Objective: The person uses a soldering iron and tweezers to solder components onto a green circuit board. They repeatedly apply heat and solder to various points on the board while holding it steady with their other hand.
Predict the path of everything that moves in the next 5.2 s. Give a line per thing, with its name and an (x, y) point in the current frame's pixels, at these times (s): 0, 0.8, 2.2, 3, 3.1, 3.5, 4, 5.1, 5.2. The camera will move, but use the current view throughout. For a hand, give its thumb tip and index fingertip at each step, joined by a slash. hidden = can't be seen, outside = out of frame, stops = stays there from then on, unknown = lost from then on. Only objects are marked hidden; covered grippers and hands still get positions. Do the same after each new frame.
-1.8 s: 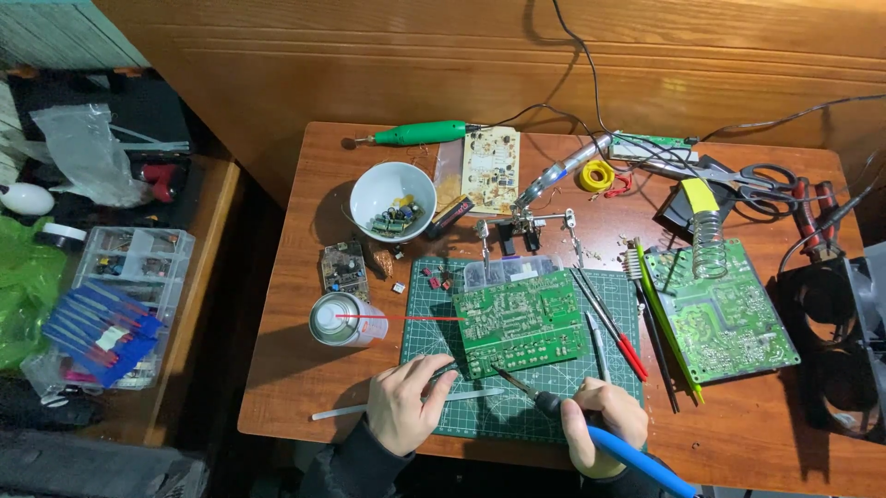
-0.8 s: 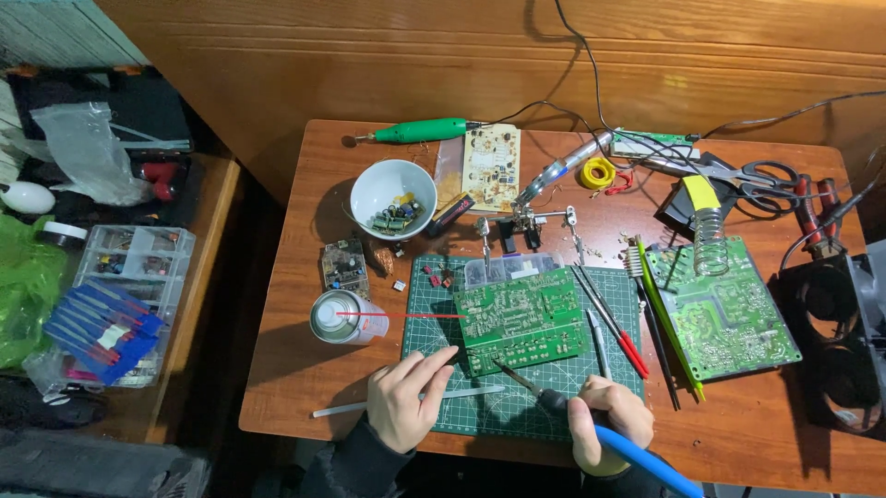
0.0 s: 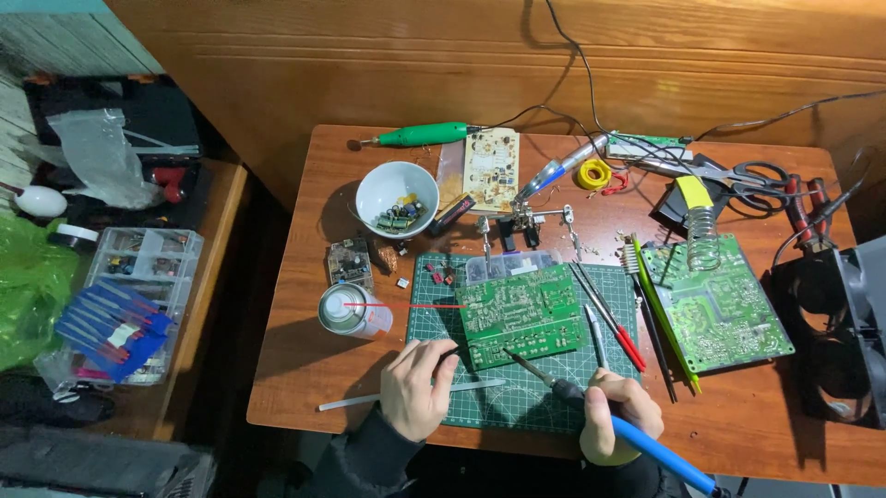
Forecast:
blue-handled soldering iron: (617, 425) (622, 433) (635, 435) (639, 424) (636, 423) (636, 406) (650, 399) (628, 395) (627, 396)
black tweezers: (446, 356) (454, 373) (511, 377) hidden hidden hidden hidden hidden hidden
left hand: (452, 357)/(455, 349) (469, 369)/(465, 357) (509, 381)/(516, 380) (491, 374)/(497, 354) (481, 368)/(485, 347) (466, 365)/(471, 343) stops
right hand: (592, 386)/(595, 408) (602, 396)/(605, 417) (627, 406)/(612, 412) (639, 400)/(626, 398) (630, 396)/(620, 397) (667, 421)/(639, 391) (661, 414)/(647, 371) (614, 373)/(614, 342) (611, 374)/(610, 344)

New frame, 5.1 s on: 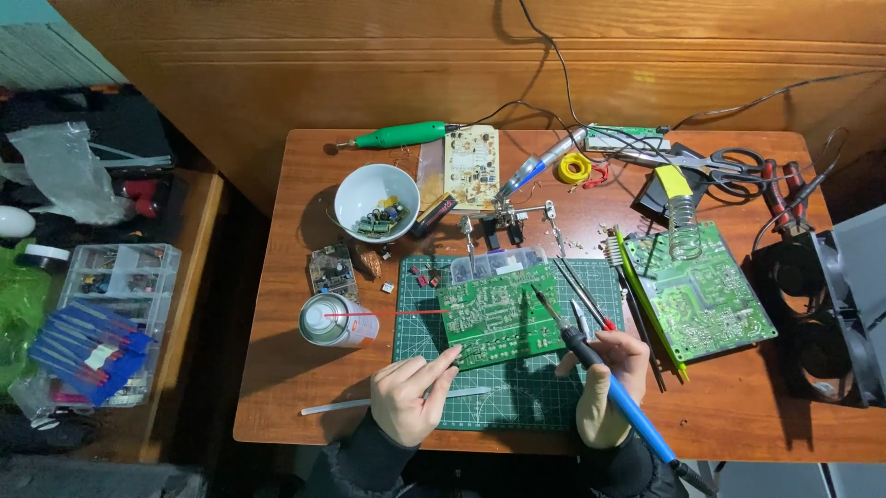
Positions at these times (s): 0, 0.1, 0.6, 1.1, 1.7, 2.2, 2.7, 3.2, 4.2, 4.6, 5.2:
blue-handled soldering iron: (615, 390) (614, 391) (610, 420) (606, 420) (606, 422) (602, 426) (599, 426) (601, 425) (615, 413) (618, 387) (621, 392)
black tweezers: hidden hidden hidden hidden hidden hidden (431, 367) (430, 356) (445, 362) (455, 354) (452, 352)
left hand: (453, 368)/(456, 347) (452, 368)/(456, 347) (454, 368)/(458, 347) (453, 368)/(456, 347) (452, 368)/(456, 347) (450, 365)/(451, 344) (449, 366)/(447, 351) (435, 359)/(430, 352) (447, 366)/(445, 355) (461, 358)/(460, 344) (456, 359)/(453, 342)
right hand: (599, 369)/(599, 337) (597, 370)/(595, 339) (609, 402)/(592, 388) (595, 388)/(597, 408) (595, 388)/(595, 410) (586, 393)/(586, 410) (580, 393)/(582, 412) (582, 392)/(585, 411) (600, 388)/(588, 388) (629, 369)/(597, 369) (606, 364)/(600, 371)

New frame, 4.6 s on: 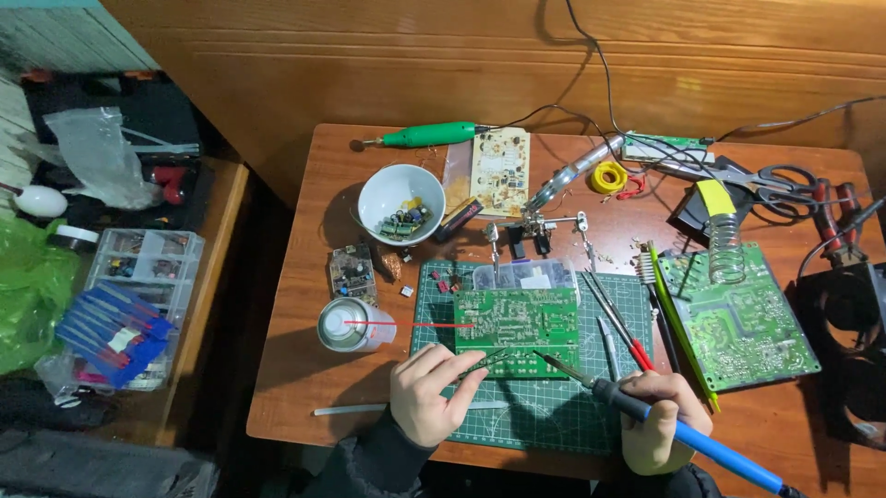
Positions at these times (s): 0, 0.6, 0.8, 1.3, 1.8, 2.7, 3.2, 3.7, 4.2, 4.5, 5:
blue-handled soldering iron: (651, 416) (651, 419) (634, 423) (619, 424) stops
right hand: (666, 400)/(628, 394) (637, 388)/(629, 394) (605, 390)/(605, 398) (588, 388)/(591, 401) (577, 389)/(582, 402) (583, 388)/(587, 403) (577, 389)/(581, 401) (583, 390)/(586, 402) stops

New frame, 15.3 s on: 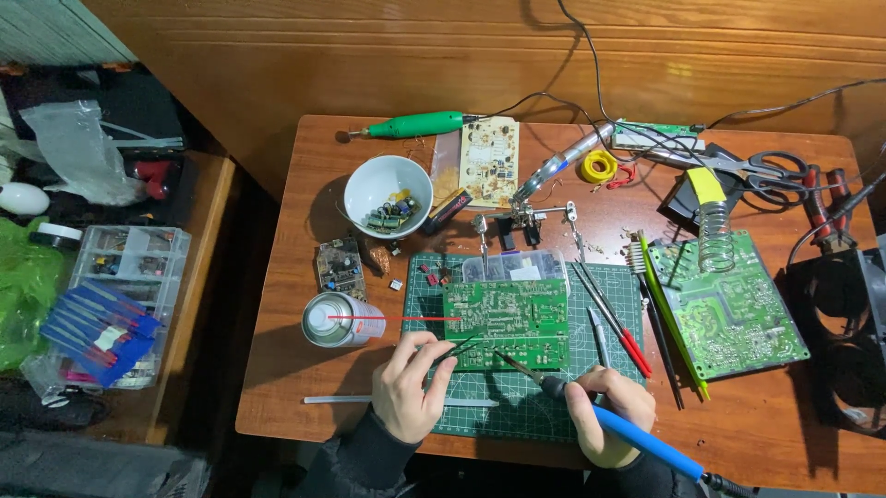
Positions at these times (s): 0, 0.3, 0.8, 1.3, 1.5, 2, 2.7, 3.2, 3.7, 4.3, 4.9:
left hand: (452, 360)/(452, 348) (451, 360)/(452, 348) (450, 362)/(452, 348) (451, 361)/(451, 349) (450, 360)/(452, 349) (451, 361)/(452, 350) (452, 362)/(454, 348) (436, 367)/(430, 381) (439, 366)/(431, 381) (466, 365)/(442, 356) (469, 370)/(444, 358)

